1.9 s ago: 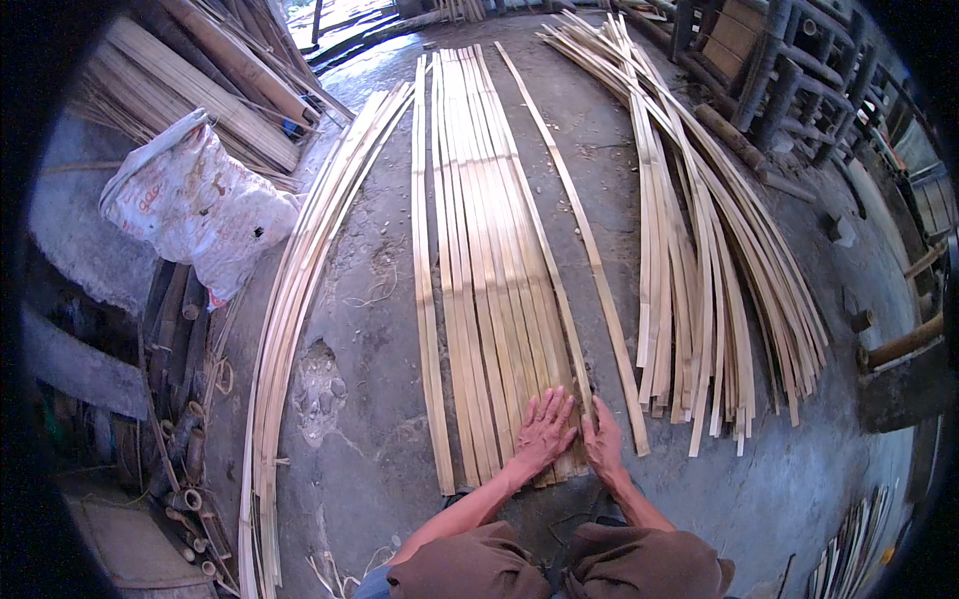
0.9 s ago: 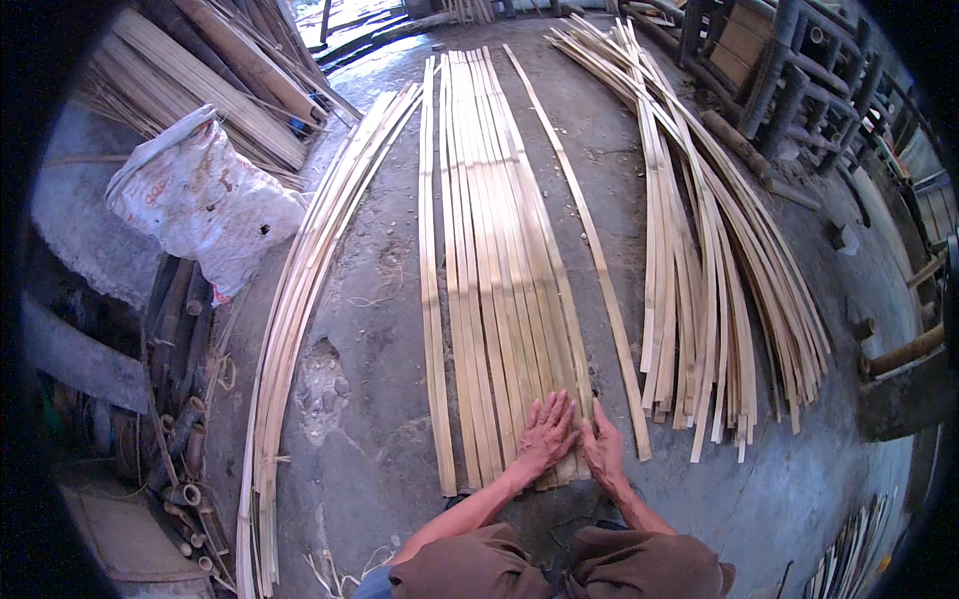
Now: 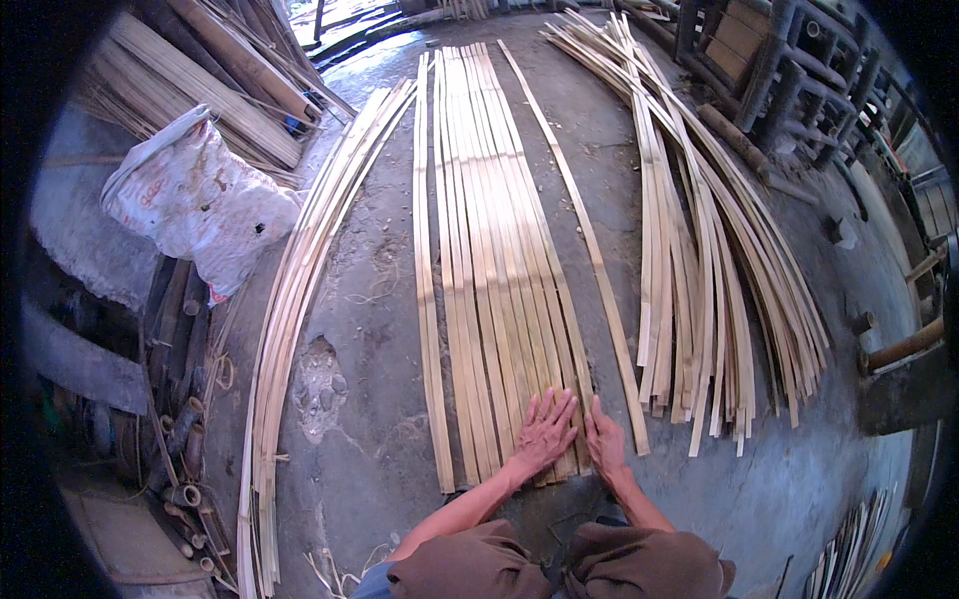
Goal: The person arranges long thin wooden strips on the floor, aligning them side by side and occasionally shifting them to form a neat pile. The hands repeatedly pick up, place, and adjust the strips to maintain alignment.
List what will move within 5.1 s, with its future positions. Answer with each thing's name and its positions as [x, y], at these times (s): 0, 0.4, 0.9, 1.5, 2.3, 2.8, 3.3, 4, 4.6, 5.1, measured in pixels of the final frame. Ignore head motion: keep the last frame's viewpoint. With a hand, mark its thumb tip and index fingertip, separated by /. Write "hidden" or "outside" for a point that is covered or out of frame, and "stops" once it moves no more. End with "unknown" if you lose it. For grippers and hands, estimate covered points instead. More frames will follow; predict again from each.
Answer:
greenish bamboo strip: [548, 247] [551, 259] [552, 258] [548, 246] [548, 246] [555, 246] [574, 248] [568, 242] stops
long pale bamboo strip: [590, 243] [590, 243] [590, 243] [591, 245] [590, 240] [589, 240] [566, 240] [552, 245] [536, 247] [546, 247]
left hand: [575, 430]/[574, 399] [573, 429]/[572, 398] [573, 431]/[581, 403] [589, 435]/[590, 403] [593, 439]/[586, 401] [606, 442]/[596, 395] [582, 405]/[576, 373] [575, 410]/[565, 375] [557, 407]/[547, 375] [557, 409]/[546, 377]
right hand: [586, 419]/[594, 393] [585, 420]/[588, 397] [589, 417]/[594, 396] [631, 411]/[638, 396] [625, 411]/[639, 391] [625, 415]/[636, 392] [596, 411]/[607, 391] [583, 415]/[593, 396] [571, 421]/[583, 398] [589, 412]/[597, 391]

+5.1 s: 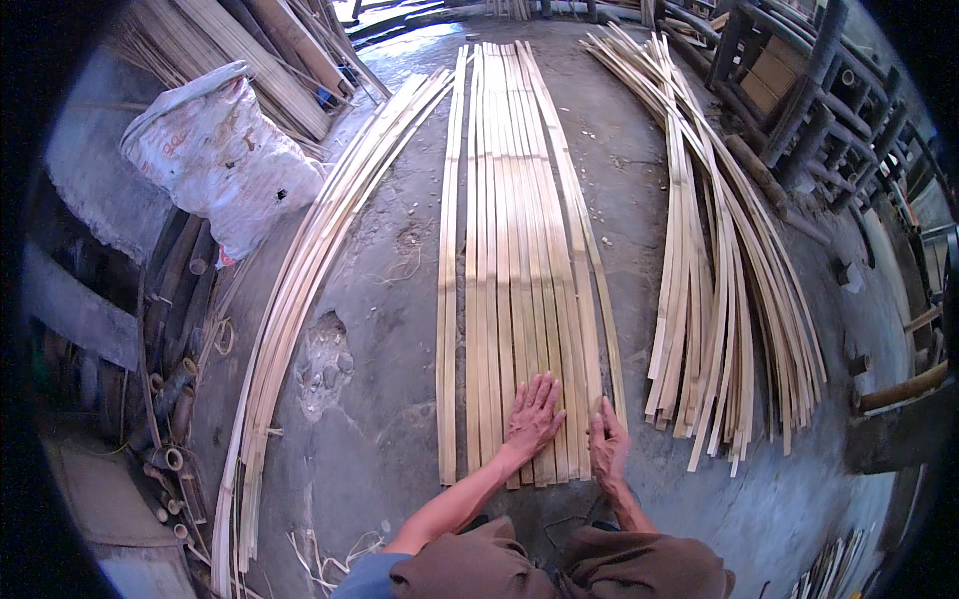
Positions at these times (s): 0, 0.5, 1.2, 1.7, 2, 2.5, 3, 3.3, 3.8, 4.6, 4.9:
long pale bamboo strip: [562, 252] [562, 252] [574, 246] [515, 234] [510, 235] [481, 245] [477, 248] [476, 246] [486, 247] [507, 244] [510, 245]
long pale bamboo strip: [470, 252] [470, 252] [470, 252] [470, 252] [469, 254] [451, 241] [455, 244] [451, 242] [463, 246] stops
left hand: [564, 413]/[557, 380] [563, 413]/[556, 381] [509, 381]/[489, 356] [482, 362]/[455, 335] [479, 353]/[468, 349] [449, 324]/[447, 329] [460, 337]/[459, 343] [459, 343]/[458, 349] [467, 347]/[465, 351] [469, 357]/[461, 354] [501, 374]/[487, 348]
right hand: [596, 419]/[605, 399] [610, 417]/[619, 396] [598, 421]/[594, 419] [538, 407]/[540, 397] [529, 409]/[532, 393] [489, 423]/[500, 397] [480, 434]/[492, 408] [484, 428]/[498, 402] [492, 422]/[504, 392] [509, 423]/[522, 392] [530, 424]/[543, 398]

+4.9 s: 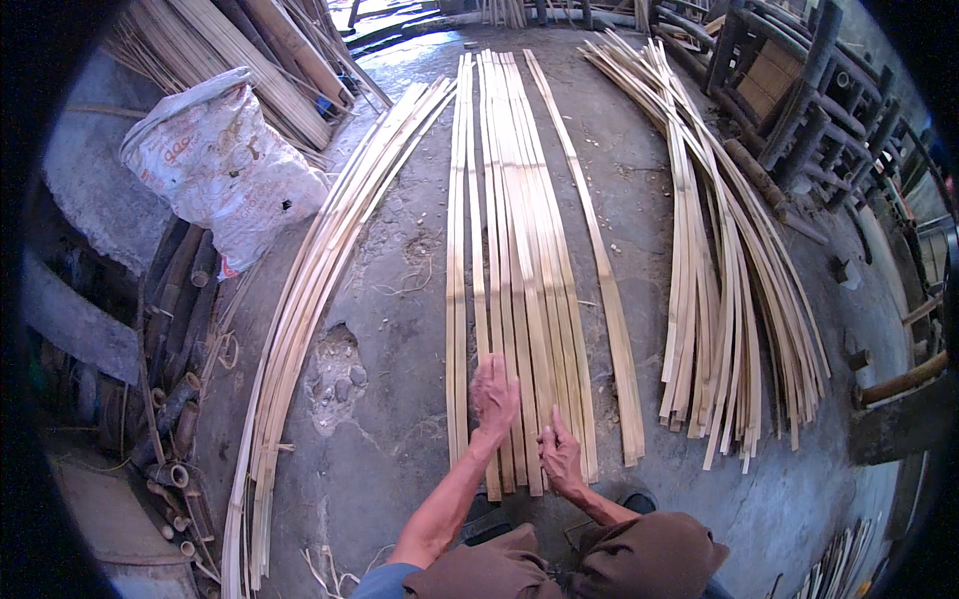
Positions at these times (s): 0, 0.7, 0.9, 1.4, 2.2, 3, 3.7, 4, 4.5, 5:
long pale bamboo strip: [524, 255] [542, 257] [539, 257] [558, 257] [574, 257] [589, 270] [587, 283] [586, 263] stops
long pale bamboo strip: [477, 261] [477, 261] [477, 261] [477, 261] [477, 261] [477, 261] [477, 261] [477, 261] [484, 258] [567, 241]
left hand: [519, 383]/[504, 357] [549, 414]/[545, 384] [546, 413]/[544, 385] [555, 412]/[549, 382] [555, 412]/[548, 382] [592, 438]/[591, 407] [586, 428]/[586, 399] [541, 406]/[524, 379] [498, 385]/[471, 360] [577, 376]/[553, 349]
right hand: [549, 431]/[561, 405] [557, 434]/[568, 410] [557, 437]/[564, 417] [571, 425]/[580, 402] [590, 421]/[602, 398] [604, 431]/[613, 409] [593, 432]/[601, 410] [602, 432]/[610, 410] [580, 446]/[579, 429] [577, 440]/[585, 413]

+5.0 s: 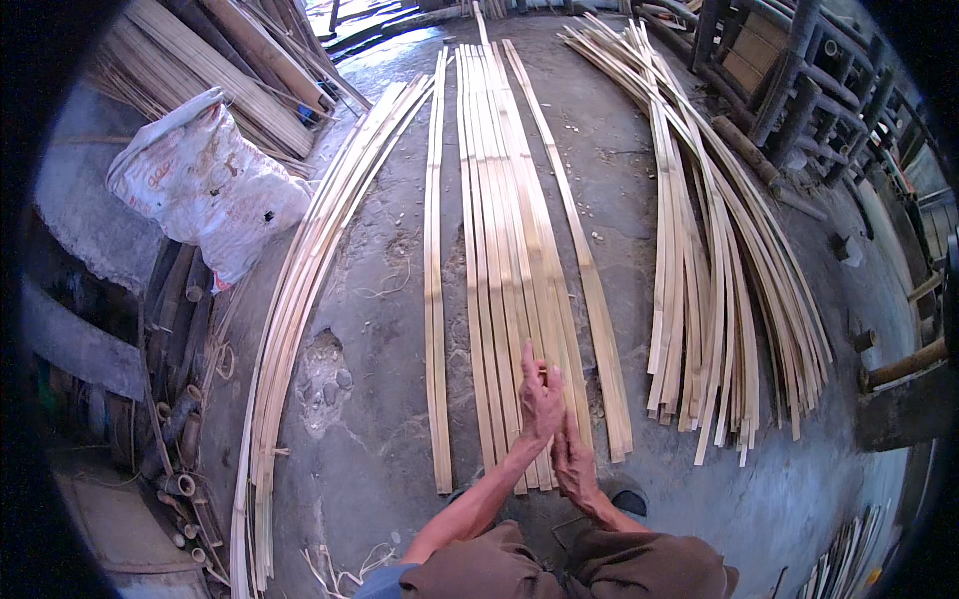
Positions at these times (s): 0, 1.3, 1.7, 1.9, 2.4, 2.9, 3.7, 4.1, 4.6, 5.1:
greenish bamboo strip: [587, 252] [587, 252] [587, 252] [587, 252] [589, 249] [612, 246] stops
long pale bamboo strip: [581, 252] [581, 252] [585, 252] [585, 253] [584, 249] [598, 240] [602, 247] stops
long pale bamboo strip: [530, 232] [566, 268] [560, 250] stops
narrow pale bamboo strip: [436, 259] [436, 259] [436, 259] [436, 259] [436, 259] [436, 259] [440, 253] [447, 257] [508, 239] [578, 252]
left hand: [552, 371]/[525, 345] [582, 424]/[587, 395] [581, 423]/[587, 396] [581, 422]/[588, 395] [583, 423]/[588, 395] [474, 396]/[450, 372] [440, 390]/[433, 374] [466, 388]/[456, 376] [539, 377]/[532, 363] [590, 423]/[589, 393]
right hand: [557, 437]/[564, 408] [588, 425]/[595, 402] [604, 427]/[619, 400] [608, 424]/[630, 395] [616, 413]/[632, 388] [638, 410]/[653, 389] [568, 440]/[567, 422] [559, 450]/[556, 434] [546, 448]/[548, 420] [608, 412]/[616, 386]

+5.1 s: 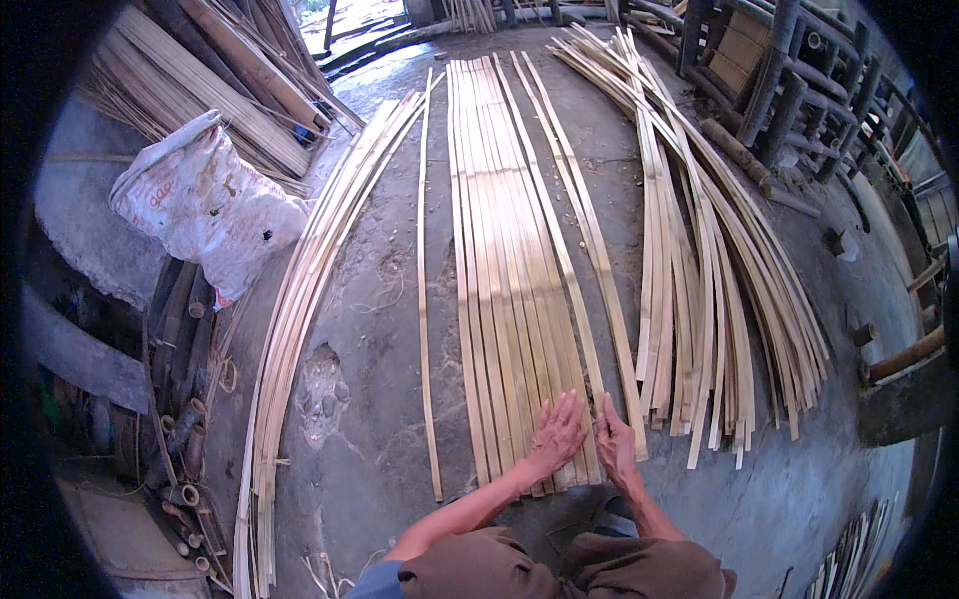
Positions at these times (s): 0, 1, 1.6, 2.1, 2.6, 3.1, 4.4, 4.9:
left hand: [583, 430]/[582, 400] [582, 440]/[583, 411] [579, 438]/[581, 407] [576, 444]/[578, 412] [575, 444]/[580, 415] [576, 442]/[582, 416] [436, 402]/[411, 383] [439, 377]/[436, 388]
right hand: [600, 418]/[608, 393] [603, 422]/[610, 398] [598, 426]/[604, 405] [597, 424]/[602, 401] [594, 425]/[606, 404] [622, 421]/[633, 399] [639, 421]/[648, 404] [639, 423]/[644, 408]

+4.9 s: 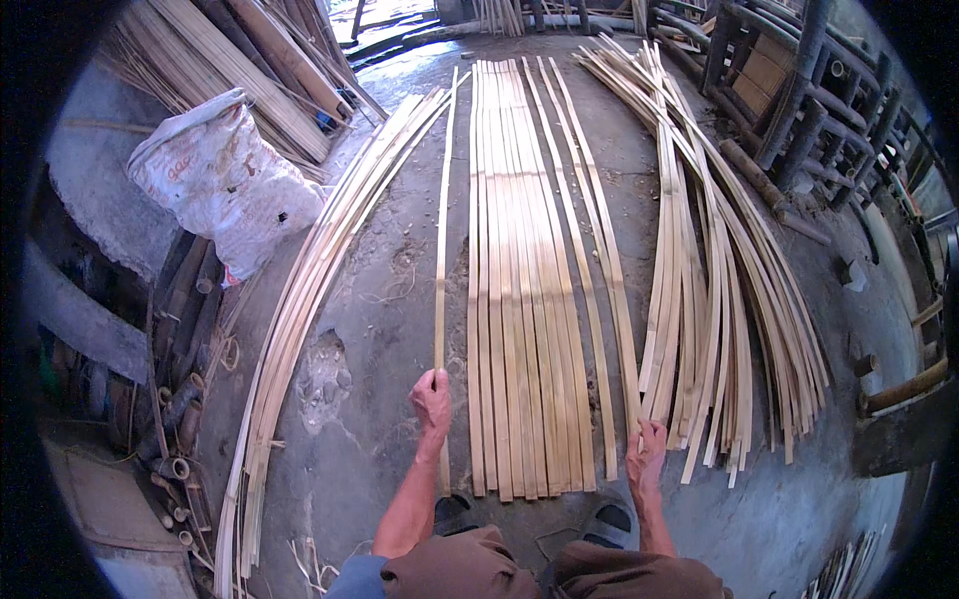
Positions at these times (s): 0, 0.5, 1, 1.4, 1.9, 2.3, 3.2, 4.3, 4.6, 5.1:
narrow pale bamboo strip: [441, 262] [463, 262] [498, 263] [522, 265] [522, 279] [520, 279] [524, 271] [558, 265] stops
left hand: [441, 373]/[437, 384] [469, 381]/[467, 393] [520, 387]/[528, 398] [533, 392]/[540, 400] [534, 400]/[539, 407] [535, 399]/[538, 408] [541, 403]/[540, 411] [562, 423]/[560, 404] [578, 454]/[580, 426] [585, 454]/[586, 421]
right hand: [636, 434]/[642, 419] [616, 442]/[619, 426] [530, 473]/[534, 451] [534, 476]/[541, 456] [544, 476]/[547, 451] [541, 477]/[546, 450] [543, 478]/[549, 453] [576, 456]/[585, 433] [586, 452]/[594, 431] [600, 445]/[605, 431]

